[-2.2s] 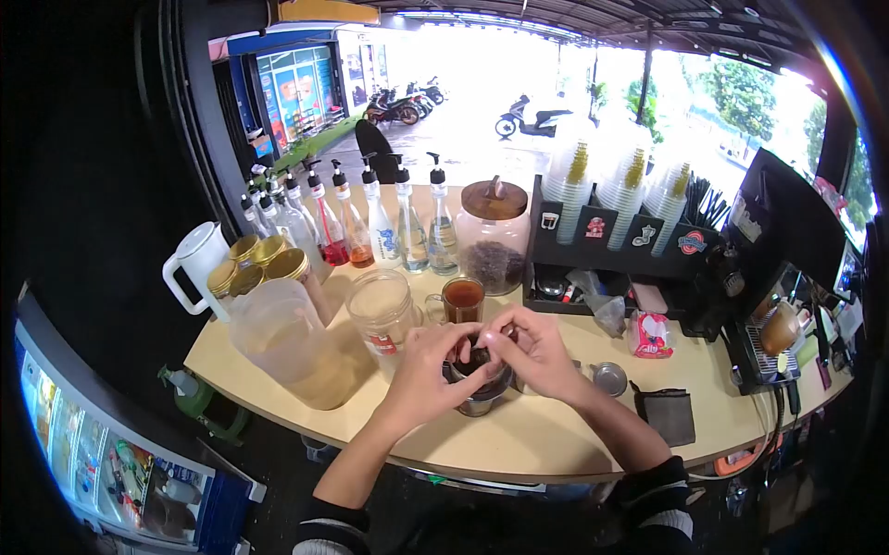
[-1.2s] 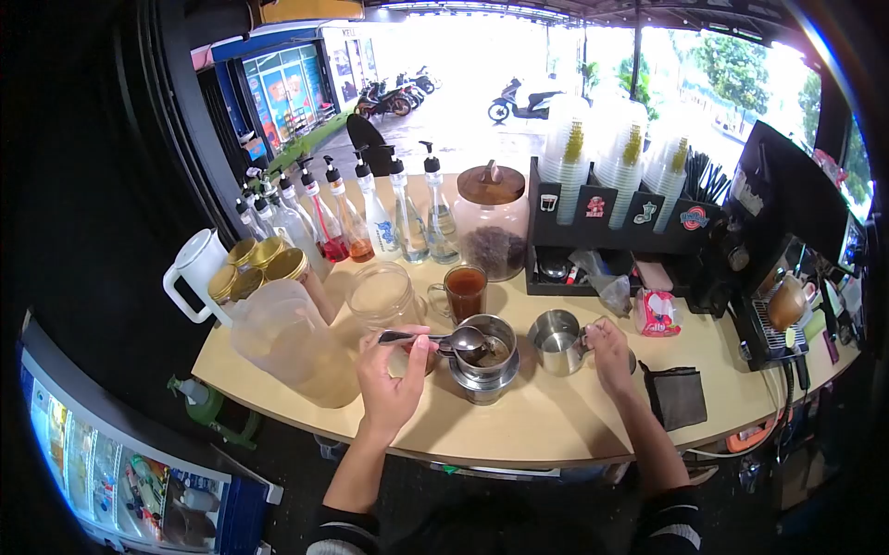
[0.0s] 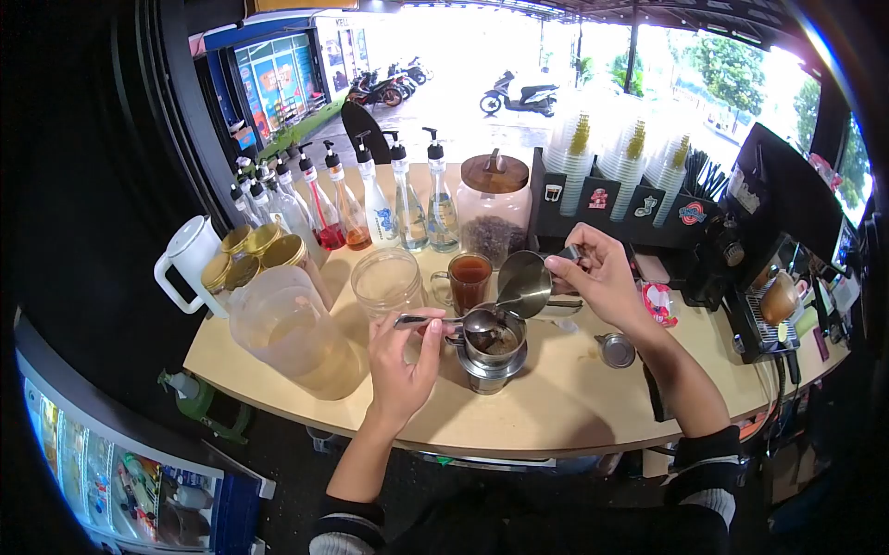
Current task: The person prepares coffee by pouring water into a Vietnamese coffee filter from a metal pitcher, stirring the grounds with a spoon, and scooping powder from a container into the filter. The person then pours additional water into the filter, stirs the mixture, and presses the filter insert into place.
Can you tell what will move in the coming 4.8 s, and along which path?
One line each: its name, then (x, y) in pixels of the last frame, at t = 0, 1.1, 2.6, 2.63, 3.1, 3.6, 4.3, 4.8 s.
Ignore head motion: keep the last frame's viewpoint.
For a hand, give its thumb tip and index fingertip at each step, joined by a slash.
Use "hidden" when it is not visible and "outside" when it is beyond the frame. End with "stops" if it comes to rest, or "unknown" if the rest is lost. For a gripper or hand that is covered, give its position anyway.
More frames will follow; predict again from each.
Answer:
metal spoon: (451, 321) (413, 322) (460, 328) (461, 327) (457, 319) (464, 328) (500, 341) (512, 342)
small steel pitcher: (529, 284) (525, 289) (538, 344) (540, 348) (570, 361) (586, 337) (555, 369) (555, 369)
left hand: (437, 323)/(440, 316) (396, 325)/(398, 318) (450, 331)/(454, 330) (451, 331)/(455, 330) (445, 326)/(446, 317) (460, 337)/(461, 324) (492, 343)/(499, 329) (463, 335)/(456, 326)
right hand: (549, 262)/(568, 260) (548, 253)/(568, 250) (556, 259)/(582, 258) (554, 260)/(580, 259) (572, 268)/(596, 270) (594, 289)/(603, 298) (574, 323)/(580, 305) (527, 359)/(525, 345)

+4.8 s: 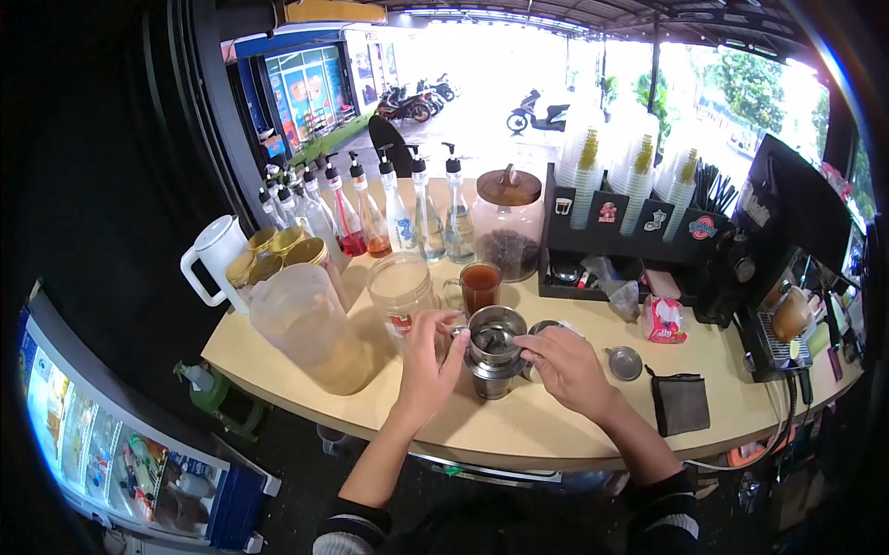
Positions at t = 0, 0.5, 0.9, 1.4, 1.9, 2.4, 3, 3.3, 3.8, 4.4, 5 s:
metal spoon: (510, 341) (511, 338) (514, 336) (518, 328) (525, 328) (526, 305) (526, 309) (550, 290) (563, 272) (561, 274) (635, 297)
steel Vietnamese coffee filter: (496, 341) (496, 341) (494, 331) (501, 310) (504, 312) (496, 306) (490, 311) (488, 309) (485, 294) (488, 305) (490, 315)
left hand: (466, 333)/(460, 325) (462, 324)/(469, 339) (457, 321)/(467, 340) (458, 323)/(470, 329) (466, 324)/(475, 329) (465, 321)/(463, 319) (460, 321)/(456, 326) (456, 313)/(456, 320) (447, 290)/(453, 302) unknown
right hand: (525, 359)/(522, 344) (522, 352)/(523, 340) (522, 348)/(522, 336) (523, 344)/(525, 331) (535, 339)/(531, 327) (535, 302)/(532, 308) (543, 297)/(532, 315) (601, 270)/(577, 287) (630, 255)/(600, 268) (622, 259)/(594, 270) (672, 295)/(656, 300)

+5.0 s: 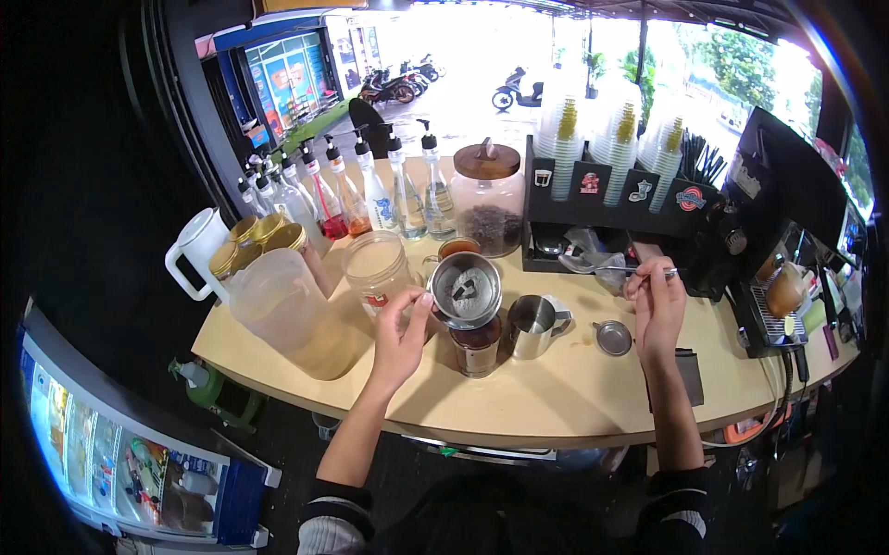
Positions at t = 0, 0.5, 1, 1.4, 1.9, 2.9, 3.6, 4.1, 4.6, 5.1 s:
metal spoon: (618, 268) (606, 283) (597, 336) (565, 359) (559, 367) stops
steel Vietnamese coffee filter: (465, 290) (470, 303) (473, 317) stops
clear plastic powder jar with red label: (379, 279) (379, 279) (379, 279) (379, 279) (391, 292) (380, 318) (381, 316) (379, 312) (388, 307) (378, 294)
white plastic scoop: hidden hidden hidden hidden hidden hidden hidden (363, 315) (369, 315) (409, 279)
left hand: (427, 296)/(434, 306) (430, 301)/(436, 311) (430, 308)/(428, 299) (391, 310)/(336, 287) (407, 333)/(365, 287) (399, 327)/(346, 290) (395, 328)/(346, 290) (399, 328)/(349, 289) (402, 331)/(355, 289) (408, 335)/(360, 302)
right hand: (658, 266)/(640, 271) (642, 282)/(628, 285) (602, 359)/(597, 346) (564, 387)/(559, 380) (520, 342)/(518, 335) (419, 323)/(417, 317) (407, 327)/(402, 321) (377, 331)/(380, 322) (391, 312)/(391, 306) (429, 282)/(426, 271)

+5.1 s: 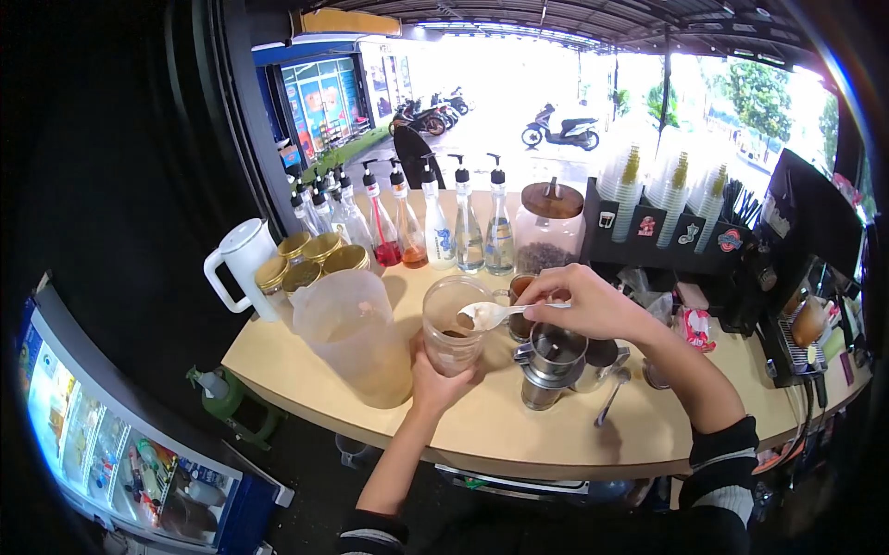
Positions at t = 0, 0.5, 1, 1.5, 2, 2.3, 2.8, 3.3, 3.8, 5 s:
small steel pitcher: (599, 362) (599, 362) (599, 362) (599, 362) (599, 362) (599, 362) (599, 362) (599, 362) (599, 362) (627, 320)
white plastic scoop: (508, 311) (606, 313) (605, 317) (591, 315) (600, 314) (603, 328) (599, 333) (482, 264) hidden hidden
left hand: (478, 366)/(428, 331) (484, 368)/(453, 337) (481, 368)/(452, 334) (480, 369)/(448, 332) (483, 372)/(454, 335) (485, 371)/(454, 335) (484, 369)/(444, 330) (478, 367)/(424, 327) (478, 368)/(426, 326) (560, 382)/(540, 334)
right hand: (532, 314)/(524, 304) (626, 320)/(619, 312) (625, 325)/(618, 315) (610, 324)/(604, 312) (617, 325)/(613, 314) (624, 340)/(617, 327) (620, 343)/(614, 331) (510, 253)/(505, 248) (527, 254)/(534, 249) (652, 288)/(656, 296)

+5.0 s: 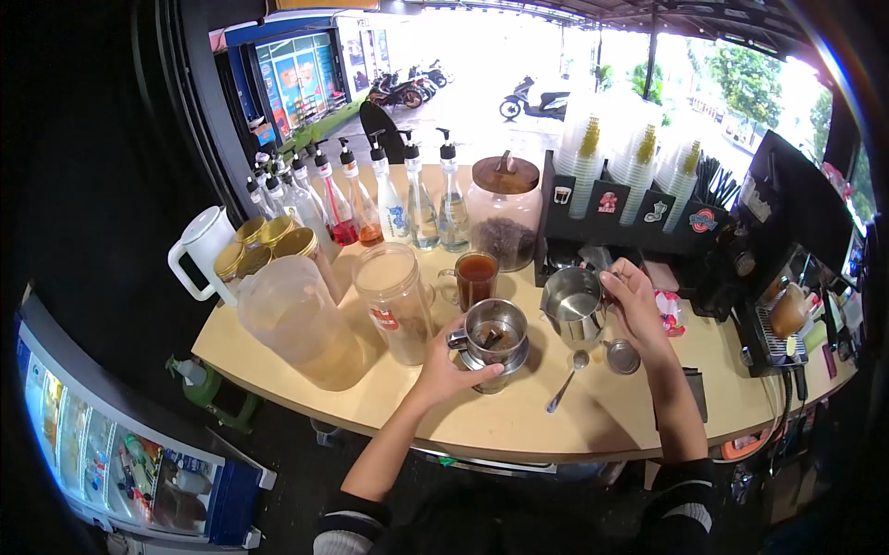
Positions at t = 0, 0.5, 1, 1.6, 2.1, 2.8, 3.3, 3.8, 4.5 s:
metal spoon: (567, 382) (567, 382) (567, 382) (567, 382) (567, 382) (567, 382) (567, 382) (569, 380) (620, 341)
small steel pitcher: (575, 305) (541, 286) (522, 280) (523, 273) (518, 263) (561, 303) (550, 334) (545, 344) (545, 344)
right hand: (604, 272)/(608, 281) (567, 257)/(588, 255) (549, 254)/(575, 253) (557, 250)/(580, 247) (554, 245)/(581, 245) (600, 276)/(613, 286) (575, 315)/(582, 326) (567, 399)/(561, 387) (620, 343)/(622, 334)

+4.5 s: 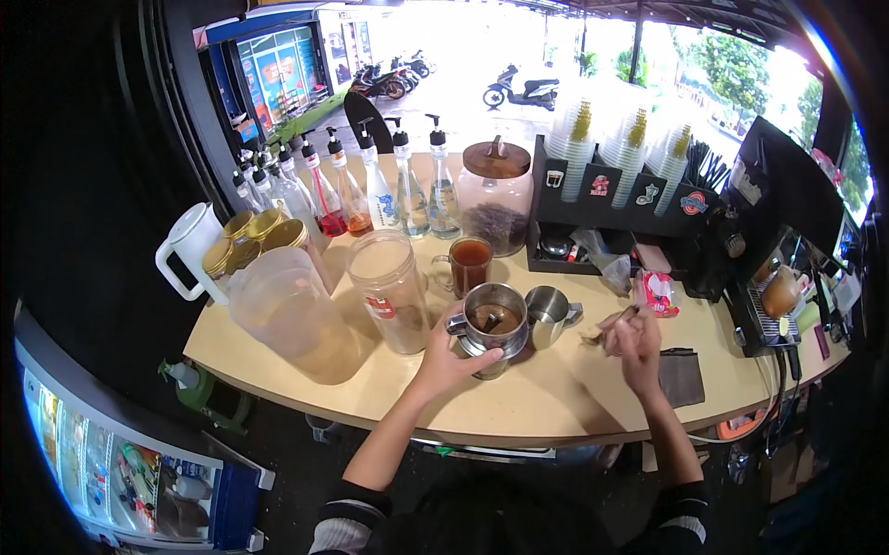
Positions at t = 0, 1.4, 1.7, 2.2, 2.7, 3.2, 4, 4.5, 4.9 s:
metal spoon: (618, 322) (514, 316) (519, 308) (522, 302) (521, 295) (527, 296) (529, 301) (527, 308) (531, 299)
steel Vietnamese coffee filter: (493, 321) (493, 321) (495, 316) (494, 305) stops
left hand: (501, 353)/(479, 303) (504, 355)/(481, 297) (507, 351)/(480, 286) (506, 338)/(480, 275) (497, 334)/(478, 266) (491, 342)/(488, 272) (503, 340)/(484, 276) (496, 342)/(485, 275) (507, 334)/(475, 277)
right hand: (619, 324)/(621, 315) (514, 320)/(514, 308) (517, 308)/(515, 301) (519, 307)/(516, 299) (523, 308)/(518, 305) (540, 293)/(526, 295) (538, 294)/(522, 302) (539, 295)/(518, 302) (539, 289)/(531, 299)

